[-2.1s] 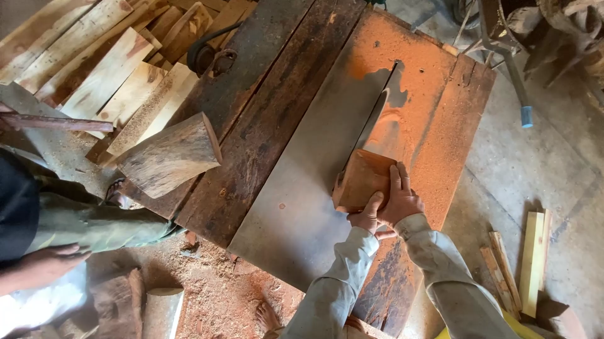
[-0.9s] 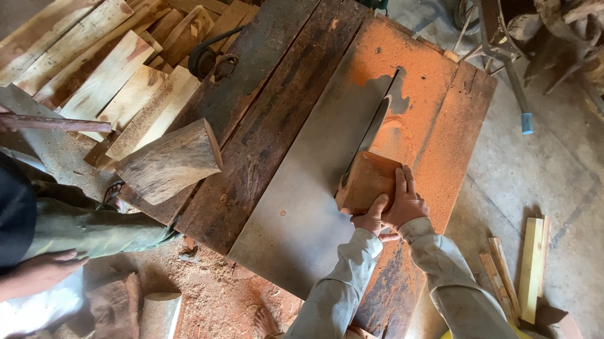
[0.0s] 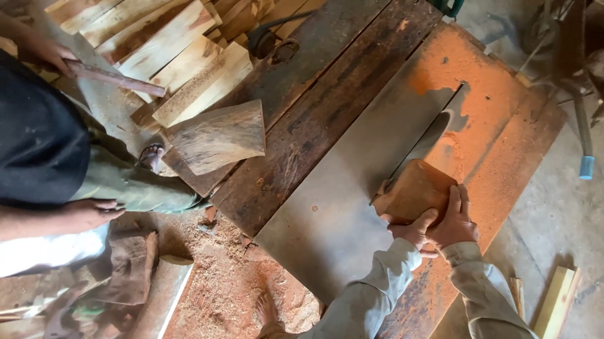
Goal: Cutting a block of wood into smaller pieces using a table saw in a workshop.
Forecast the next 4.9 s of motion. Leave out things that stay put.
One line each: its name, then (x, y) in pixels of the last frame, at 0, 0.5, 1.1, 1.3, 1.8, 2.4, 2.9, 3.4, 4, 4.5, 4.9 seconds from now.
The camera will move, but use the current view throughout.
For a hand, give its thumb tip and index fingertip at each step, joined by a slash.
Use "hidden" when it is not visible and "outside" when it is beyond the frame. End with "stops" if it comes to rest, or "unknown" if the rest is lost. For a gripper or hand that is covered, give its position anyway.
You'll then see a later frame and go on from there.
reddish-brown wood block: (415, 193) (418, 191) (420, 189) (419, 188) (421, 187) (422, 183) (425, 181) (427, 178) (429, 174) (431, 172) (434, 170)
left hand: (441, 215)/(406, 221) (441, 214)/(399, 219) (443, 213)/(400, 217) (449, 211)/(403, 217) (444, 209)/(402, 215) (451, 206)/(408, 212) (458, 199)/(411, 209) (459, 193)/(412, 204) (459, 188)/(415, 202) (457, 187)/(415, 201) (467, 183)/(420, 198)
right hand: (425, 220)/(452, 187) (426, 225)/(454, 187) (428, 218)/(455, 184) (429, 218)/(456, 182) (428, 217)/(456, 180) (429, 212)/(457, 177) (432, 210)/(459, 175) (434, 208)/(460, 172) (434, 205)/(461, 169) (436, 202)/(462, 166) (439, 198)/(465, 163)

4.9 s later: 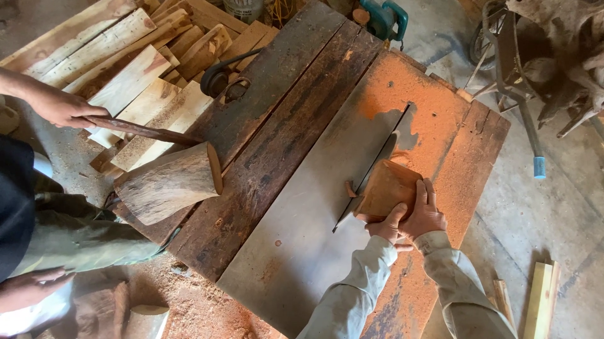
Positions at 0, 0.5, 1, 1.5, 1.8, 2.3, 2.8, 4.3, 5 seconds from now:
reddish-brown wood block: (389, 192) (390, 189) (393, 186) (394, 190) (396, 188) (397, 185) (387, 200) (331, 314) outside
left hand: (416, 205)/(381, 221) (421, 199)/(383, 218) (410, 199)/(378, 215) (409, 200)/(373, 219) (410, 198)/(376, 214) (412, 194)/(374, 213) (403, 209)/(367, 228) outside outside/(301, 327)
right hand: (398, 219)/(418, 182) (399, 216)/(419, 179) (399, 214)/(418, 176) (412, 169)/(415, 166) (416, 166)/(415, 163) (413, 166)/(414, 162) (405, 181)/(407, 177) (352, 295)/(357, 271) outside/(350, 336)

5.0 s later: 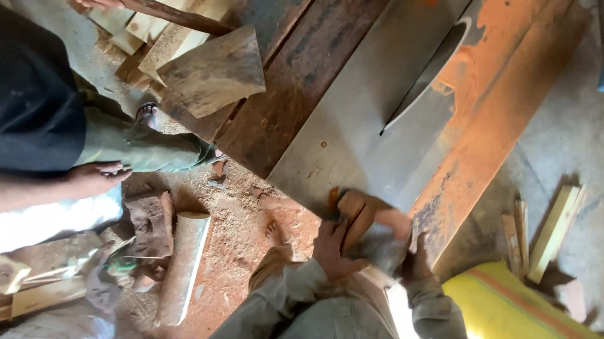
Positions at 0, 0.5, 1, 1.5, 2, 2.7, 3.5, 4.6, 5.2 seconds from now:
reddish-brown wood block: (374, 231) (369, 224) (385, 210) (386, 197) (384, 210) (404, 198) (411, 176) (410, 147) (416, 143)
left hand: (366, 264)/(346, 219) (349, 267)/(329, 214) (377, 235)/(352, 213) (376, 220)/(351, 203) (372, 221)/(351, 201) (392, 247)/(377, 202) (396, 192)/(382, 199) (389, 170)/(387, 175) (393, 162)/(393, 172)
right hand: (424, 230)/(387, 230) (371, 245)/(410, 224) (412, 208)/(423, 202) (418, 203)/(435, 198) (422, 234)/(420, 214) (447, 194)/(435, 205) (458, 166)/(457, 165) (455, 139)/(450, 141) (462, 132)/(455, 135)

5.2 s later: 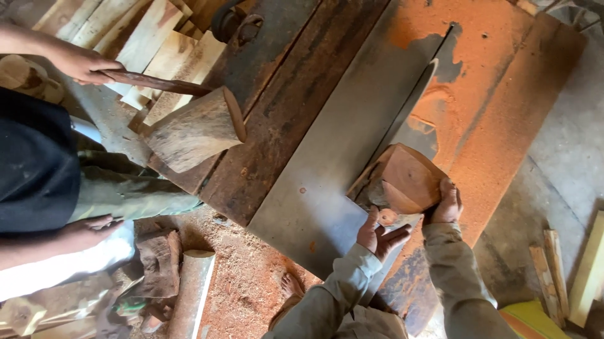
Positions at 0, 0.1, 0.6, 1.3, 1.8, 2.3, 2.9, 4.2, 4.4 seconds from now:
reddish-brown wood block: (399, 185) (401, 182) (401, 183) (403, 175) (408, 168) (409, 159) (414, 152) (388, 299) outside
left hand: (375, 206)/(381, 213) (378, 206)/(383, 214) (379, 208)/(381, 216) (381, 197)/(389, 203) (383, 190)/(389, 198) (385, 182)/(392, 190) (388, 171)/(393, 184) (361, 337)/(355, 300) outside
right hand: (444, 175)/(439, 177) (444, 175)/(440, 179) (444, 177)/(441, 182) (450, 168)/(445, 173) (453, 158)/(446, 164) (456, 149)/(451, 155) (456, 147)/(453, 150) outside outside

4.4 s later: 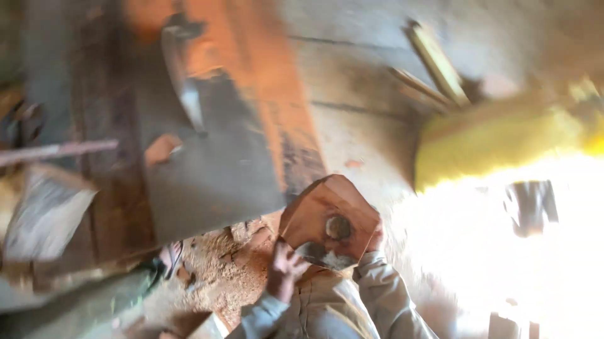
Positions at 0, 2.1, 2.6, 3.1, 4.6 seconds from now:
split log with grey bark: (47, 213) (47, 213) (47, 213) (145, 222) (224, 229)
left hand: (302, 262)/(290, 232) (257, 333)/(249, 325) (127, 256)/(86, 243) (137, 246)/(114, 216) (221, 258)/(225, 249)

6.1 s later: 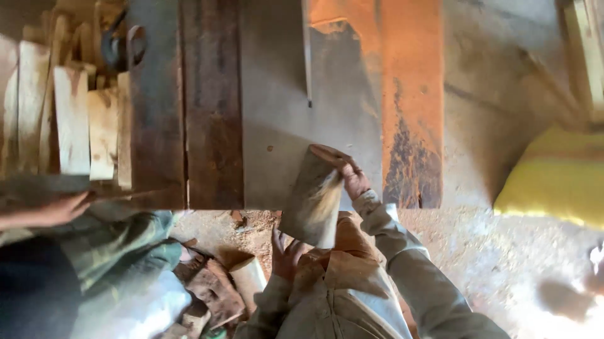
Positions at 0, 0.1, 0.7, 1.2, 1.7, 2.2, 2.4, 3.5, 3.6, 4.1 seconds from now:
split log with grey bark: (316, 197) (319, 196) (335, 189) (343, 178) (338, 175) (335, 188) (336, 205) (363, 177) (356, 173) (350, 170)
left hand: (305, 250)/(286, 234) (318, 252)/(302, 235) (331, 235)/(312, 215) (337, 222)/(321, 202) (329, 216)/(308, 192) (339, 239)/(309, 212) (336, 262)/(312, 233) (355, 197)/(354, 196) (345, 214)/(343, 212) (354, 199)/(346, 204)
right hand: (358, 153)/(330, 146) (345, 157)/(343, 152) (337, 196)/(357, 170) (341, 237)/(363, 178) (334, 221)/(359, 177) (351, 229)/(360, 186) (382, 213)/(365, 200) (358, 218)/(369, 187) (336, 222)/(334, 203) (349, 224)/(366, 173)

